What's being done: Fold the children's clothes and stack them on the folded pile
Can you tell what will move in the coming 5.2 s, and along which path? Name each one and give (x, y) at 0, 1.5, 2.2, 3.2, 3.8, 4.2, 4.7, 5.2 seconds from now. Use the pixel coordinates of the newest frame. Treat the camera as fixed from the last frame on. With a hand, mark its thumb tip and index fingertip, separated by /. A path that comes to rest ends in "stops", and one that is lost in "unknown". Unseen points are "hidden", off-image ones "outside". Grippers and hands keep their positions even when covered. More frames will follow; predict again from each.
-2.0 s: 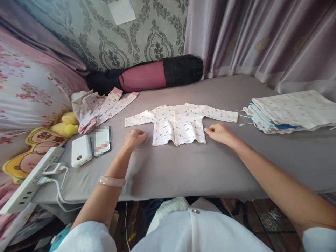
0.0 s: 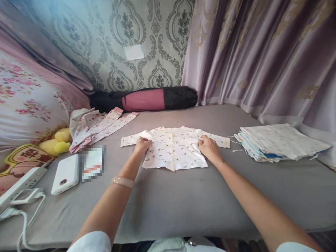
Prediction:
left hand: (151, 142)/(149, 141) (169, 150)/(166, 143) (171, 164)/(169, 164) (143, 153)/(142, 154) (151, 156)/(149, 152) (150, 157)/(150, 154) (170, 167)/(172, 168) (172, 171)/(170, 169)
right hand: (200, 141)/(201, 138) (182, 149)/(184, 141) (180, 157)/(181, 163) (205, 150)/(203, 152) (199, 158)/(196, 154) (199, 156)/(198, 157) (178, 168)/(173, 157) (176, 169)/(175, 169)

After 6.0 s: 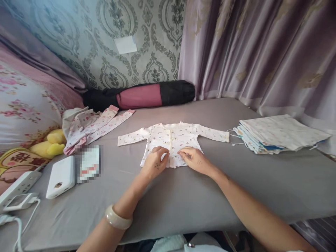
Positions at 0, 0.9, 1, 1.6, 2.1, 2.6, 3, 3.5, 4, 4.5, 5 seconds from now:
left hand: (168, 154)/(170, 154) (183, 153)/(177, 142) (183, 153)/(177, 143) (178, 150)/(172, 140) (168, 142)/(162, 136) (166, 143)/(158, 137) (165, 143)/(158, 137) (176, 151)/(172, 141) (167, 148)/(165, 141) (161, 145)/(155, 138) (161, 145)/(154, 139)
right hand: (180, 155)/(177, 157) (176, 135)/(177, 130) (179, 130)/(177, 129) (183, 123)/(181, 122) (161, 123)/(160, 123) (161, 124)/(159, 123) (165, 127)/(162, 121) (179, 144)/(180, 135) (172, 154)/(172, 143) (177, 149)/(177, 139) (180, 148)/(181, 139)

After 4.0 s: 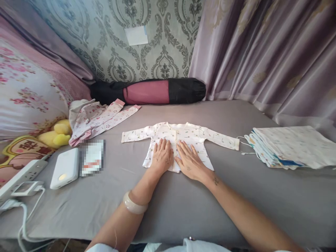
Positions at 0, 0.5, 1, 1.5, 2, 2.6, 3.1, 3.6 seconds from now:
left hand: (171, 150)/(169, 142) (165, 147)/(159, 138) (165, 147)/(158, 139) (169, 149)/(165, 140) (169, 146)/(166, 141) (193, 136)/(195, 134) (199, 135)/(199, 129) (200, 138)/(200, 132)
right hand: (176, 157)/(176, 145) (182, 153)/(182, 142) (185, 152)/(187, 142) (187, 149)/(190, 140) (201, 140)/(197, 140) (233, 142)/(231, 138) (235, 141)/(233, 139) (235, 129)/(234, 126)

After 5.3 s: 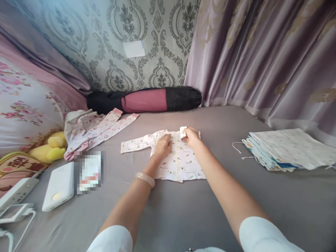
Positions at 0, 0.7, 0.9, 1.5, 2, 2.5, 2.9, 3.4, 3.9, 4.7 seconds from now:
left hand: (169, 141)/(172, 135) (169, 141)/(173, 136) (172, 141)/(174, 137) (172, 141)/(173, 137) (172, 140)/(172, 137) (176, 143)/(175, 136) (177, 144)/(177, 136) (177, 144)/(176, 137) (183, 157)/(177, 146) (181, 168)/(176, 153)
right hand: (181, 129)/(183, 128) (176, 139)/(171, 136) (181, 137)/(181, 132) (182, 138)/(183, 132) (185, 138)/(189, 132) (190, 137)/(195, 131) (182, 136)/(185, 130) (183, 138)/(186, 131) (189, 141)/(191, 134) (185, 159)/(184, 149)

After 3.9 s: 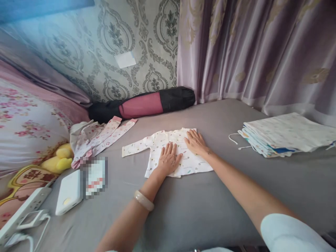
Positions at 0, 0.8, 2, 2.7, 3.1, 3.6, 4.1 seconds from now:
left hand: (181, 154)/(175, 144) (179, 164)/(174, 151) (165, 157)/(163, 151) (143, 149)/(142, 147) (128, 152)/(121, 153) (127, 152)/(126, 151) (127, 145)/(124, 145)
right hand: (186, 138)/(187, 131) (183, 156)/(182, 146) (177, 135)/(180, 129) (164, 140)/(165, 134) (165, 130)/(163, 130) (164, 130)/(163, 130) (159, 134)/(156, 132)

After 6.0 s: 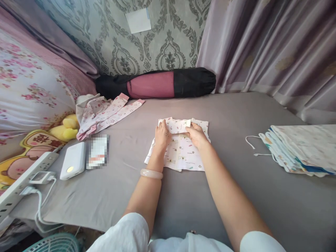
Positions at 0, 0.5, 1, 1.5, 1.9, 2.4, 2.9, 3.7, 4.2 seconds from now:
left hand: (166, 130)/(166, 121) (167, 129)/(164, 122) (178, 131)/(178, 124) (179, 130)/(177, 123) (179, 128)/(178, 121) (176, 126)/(174, 120) (173, 125)/(169, 120) (177, 141)/(173, 130) (176, 152)/(176, 141)
right hand: (186, 128)/(184, 121) (191, 128)/(190, 120) (181, 132)/(180, 125) (184, 130)/(185, 123) (183, 129)/(182, 122) (185, 127)/(186, 121) (189, 127)/(191, 120) (190, 140)/(191, 130) (188, 152)/(188, 140)

